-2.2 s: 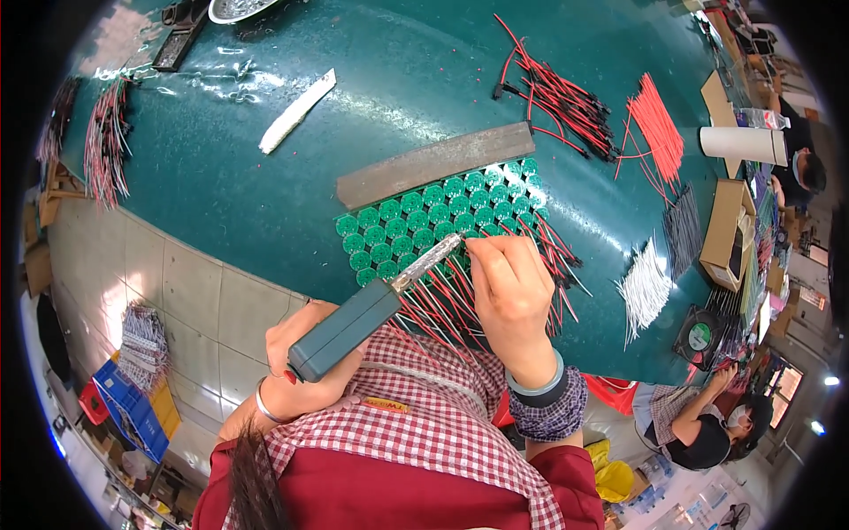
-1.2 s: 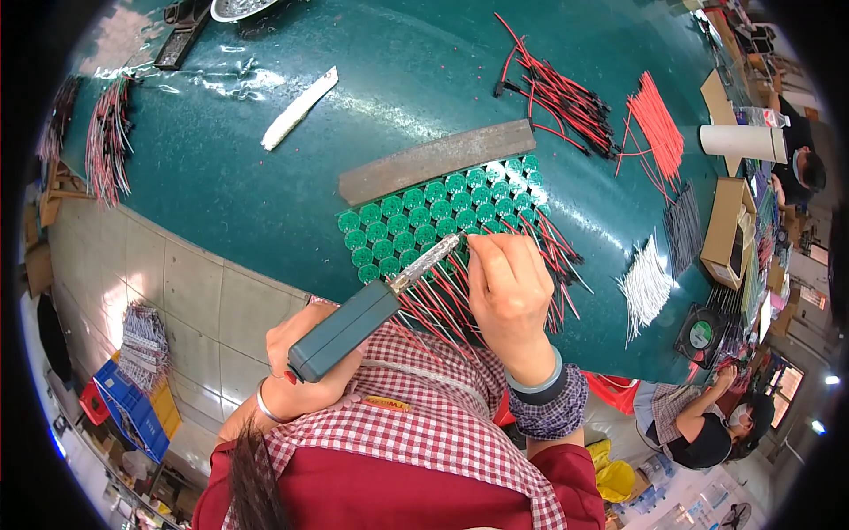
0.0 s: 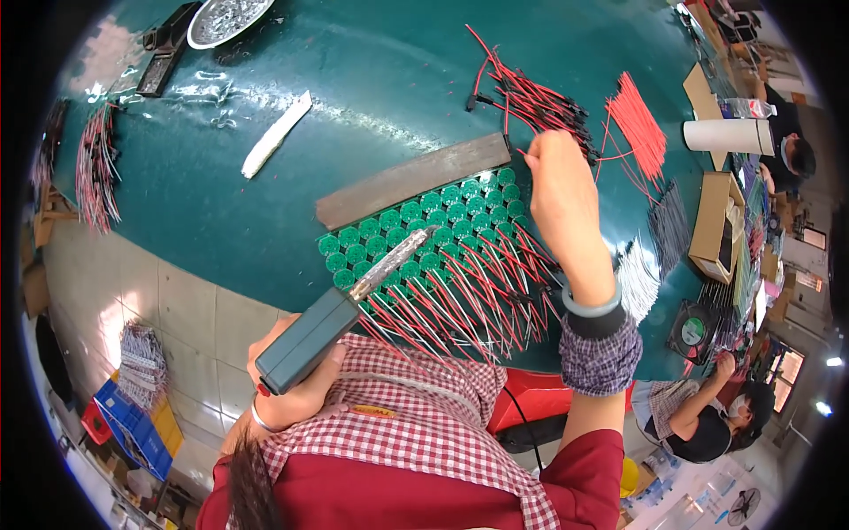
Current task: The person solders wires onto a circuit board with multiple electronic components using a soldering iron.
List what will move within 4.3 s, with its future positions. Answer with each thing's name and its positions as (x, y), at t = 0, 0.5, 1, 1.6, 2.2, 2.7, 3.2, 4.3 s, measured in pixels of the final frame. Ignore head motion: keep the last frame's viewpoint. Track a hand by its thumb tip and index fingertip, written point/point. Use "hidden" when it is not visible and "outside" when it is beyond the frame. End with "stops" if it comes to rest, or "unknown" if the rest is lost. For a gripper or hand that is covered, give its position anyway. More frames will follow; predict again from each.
dark green soldering iron: (326, 326) (321, 332) (332, 339) (328, 341) (335, 343) (316, 341) (319, 332) (336, 325)
red and black connector wire: (527, 155) (435, 261) (435, 264) (436, 264) (436, 265) (435, 262) hidden hidden
left hand: (334, 353)/(327, 326) (331, 357)/(322, 335) (333, 363)/(326, 343) (334, 365)/(325, 347) (334, 365)/(326, 349) (328, 364)/(320, 343) (330, 357)/(322, 333) (349, 357)/(334, 332)
right hand: (524, 160)/(529, 152) (447, 275)/(442, 262) (445, 277)/(441, 264) (445, 276)/(441, 263) (444, 278)/(442, 262) (449, 278)/(446, 261) (524, 125)/(518, 118) (540, 160)/(546, 157)

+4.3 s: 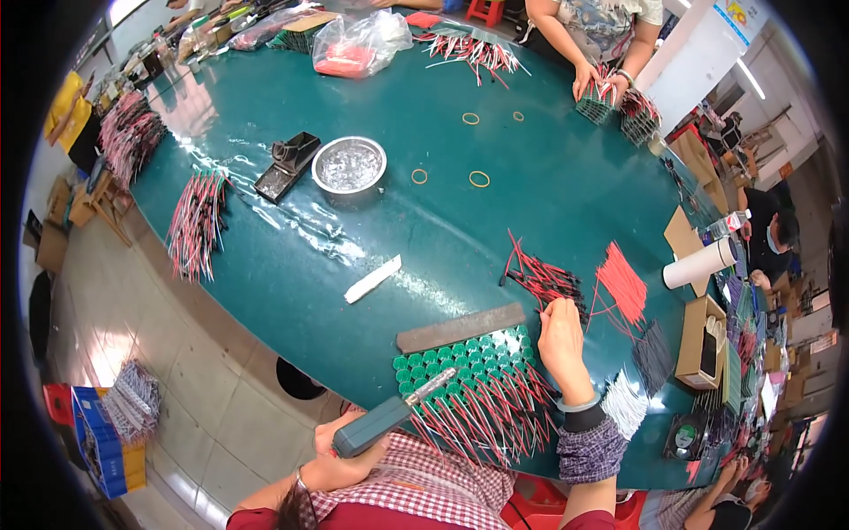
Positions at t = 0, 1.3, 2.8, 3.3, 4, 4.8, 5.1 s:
dark green soldering iron: (385, 417) (361, 424) (368, 432) (372, 435) (370, 434) stops
red and black connector wire: (541, 309) (457, 385) stops
left hand: (389, 444)/(382, 423) (366, 447)/(364, 426) (366, 449)/(364, 434) stops
right hand: (547, 313)/(551, 311) (463, 395)/(461, 383) stops

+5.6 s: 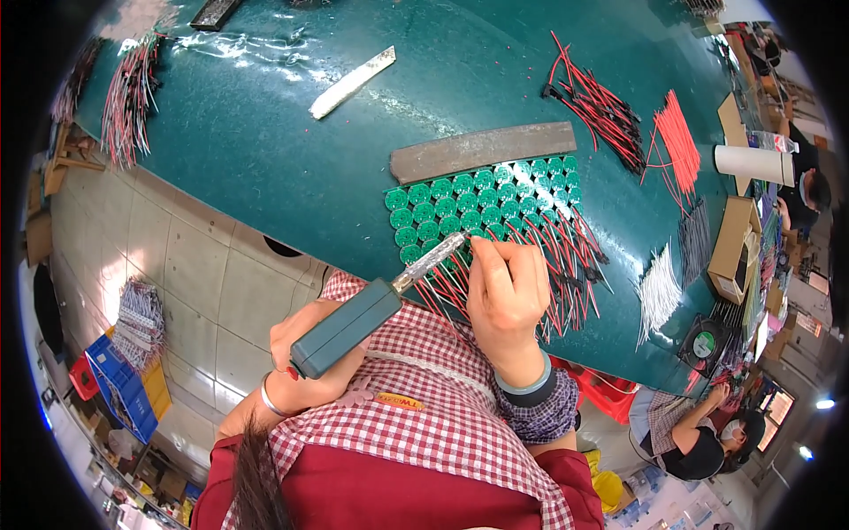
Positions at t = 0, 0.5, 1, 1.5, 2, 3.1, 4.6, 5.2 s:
dark green soldering iron: (362, 313) (353, 315) (351, 314) (360, 315) (341, 321) (343, 296) (347, 323) (337, 322)
red and black connector wire: hidden hidden hidden hidden hidden (549, 49) (457, 250) (455, 250)
left hand: (361, 337)/(359, 315) (357, 339)/(352, 324) (357, 340)/(352, 315) (360, 339)/(358, 318) (351, 341)/(349, 325) (353, 322)/(346, 302) (347, 344)/(341, 324) (343, 345)/(336, 321)
right hand: (479, 254)/(479, 239) (478, 253)/(481, 237) (479, 250)/(482, 237) (479, 251)/(483, 238) (478, 250)/(481, 237) (558, 50)/(569, 50) (464, 260)/(463, 248) (462, 259)/(461, 247)

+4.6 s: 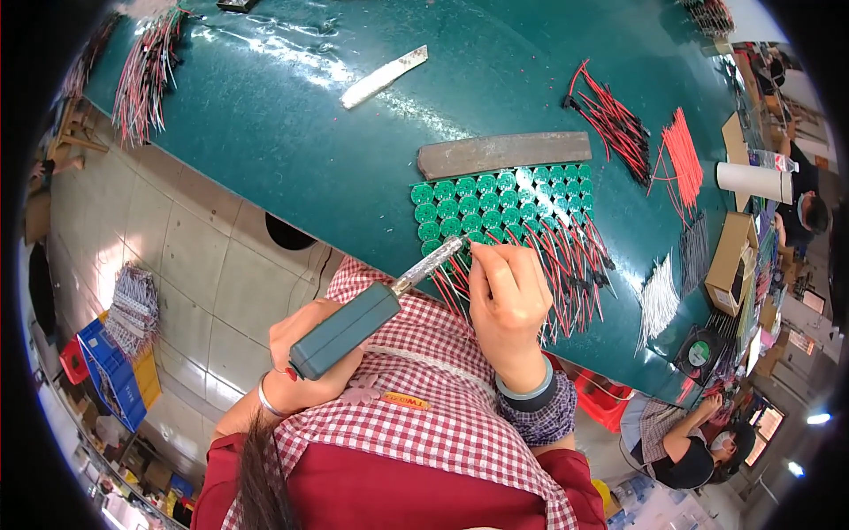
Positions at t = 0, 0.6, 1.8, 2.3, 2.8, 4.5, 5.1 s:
dark green soldering iron: (361, 315) (351, 314) (346, 314) (345, 299) (348, 297) (339, 317) (345, 317)
red and black connector wire: hidden hidden hidden hidden (619, 114) (455, 246) (455, 247)
left hand: (360, 336)/(355, 315) (356, 337)/(351, 313) (358, 335)/(351, 317) (352, 326)/(350, 302) (355, 320)/(353, 297) (344, 339)/(337, 320) (345, 341)/(340, 324)
right hand: (479, 258)/(481, 246) (478, 257)/(479, 245) (480, 251)/(482, 239) (591, 183)/(594, 173) (624, 120)/(626, 115) (463, 257)/(461, 244) (464, 258)/(460, 244)

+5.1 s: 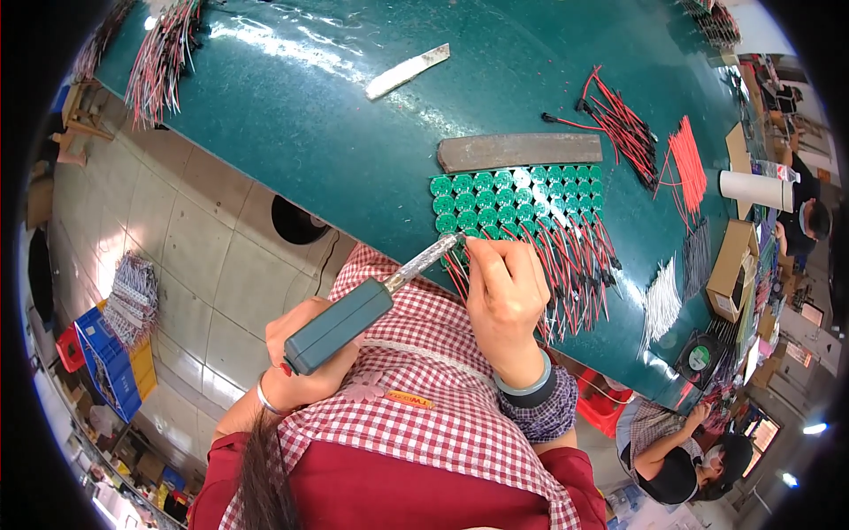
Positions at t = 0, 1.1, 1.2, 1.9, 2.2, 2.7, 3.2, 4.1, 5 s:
dark green soldering iron: (356, 310) (350, 291) (349, 292) (336, 306) (340, 311) (348, 314) (342, 317) (324, 314) (394, 269)
red and black connector wire: hidden (579, 107) (577, 104) (458, 248) (452, 246) (453, 247) (455, 245) (459, 241) hidden
left hand: (355, 334)/(351, 316) (355, 323)/(354, 301) (355, 323)/(355, 301) (345, 335)/(341, 316) (344, 335)/(338, 314) (346, 338)/(339, 325) (343, 340)/(340, 318) (340, 341)/(333, 318) (403, 308)/(403, 275)
right hand: (477, 255)/(475, 240) (582, 113)/(591, 123) (581, 110)/(589, 118) (466, 260)/(464, 244) stops

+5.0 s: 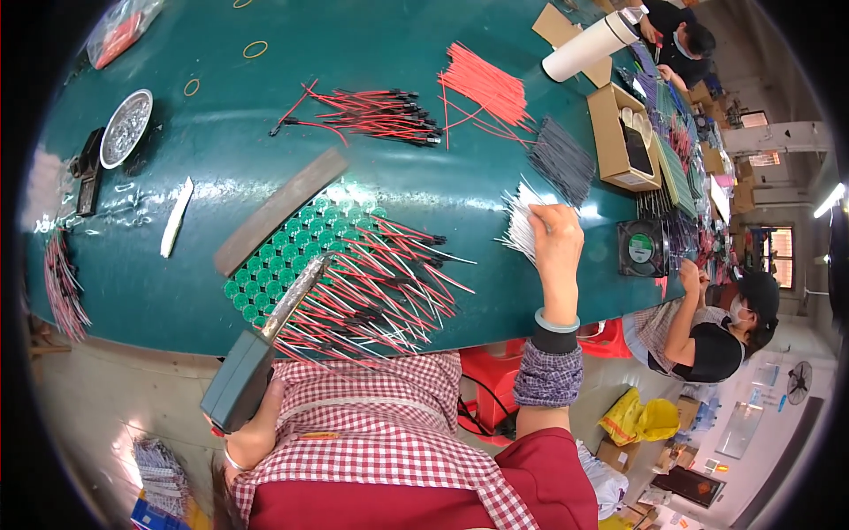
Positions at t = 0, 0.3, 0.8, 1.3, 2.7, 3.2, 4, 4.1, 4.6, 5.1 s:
dark green soldering iron: (251, 360) (261, 351) (261, 347) (263, 347) (283, 297) (298, 299) (283, 305) (281, 306) (282, 314) (286, 313)
small bunch of white wires: (531, 211) (535, 215) (533, 214) (535, 206) (384, 227) (384, 229) (383, 229) (383, 229) (370, 239) (370, 238)
left hand: (276, 384)/(260, 361) (284, 375)/(269, 360) (284, 370)/(272, 355) (285, 371)/(274, 358) (292, 323)/(285, 297) (300, 325)/(290, 302) (290, 327)/(279, 301) (289, 329)/(277, 303) (287, 339)/(275, 314) (286, 341)/(274, 321)
right hand: (535, 218)/(535, 206) (537, 220)/(539, 214) (538, 220)/(539, 213) (547, 214)/(541, 203) (400, 237)/(390, 220) (400, 243)/(390, 221) (400, 247)/(390, 220) (401, 246)/(391, 219) (387, 256)/(377, 227) (388, 260)/(377, 229)

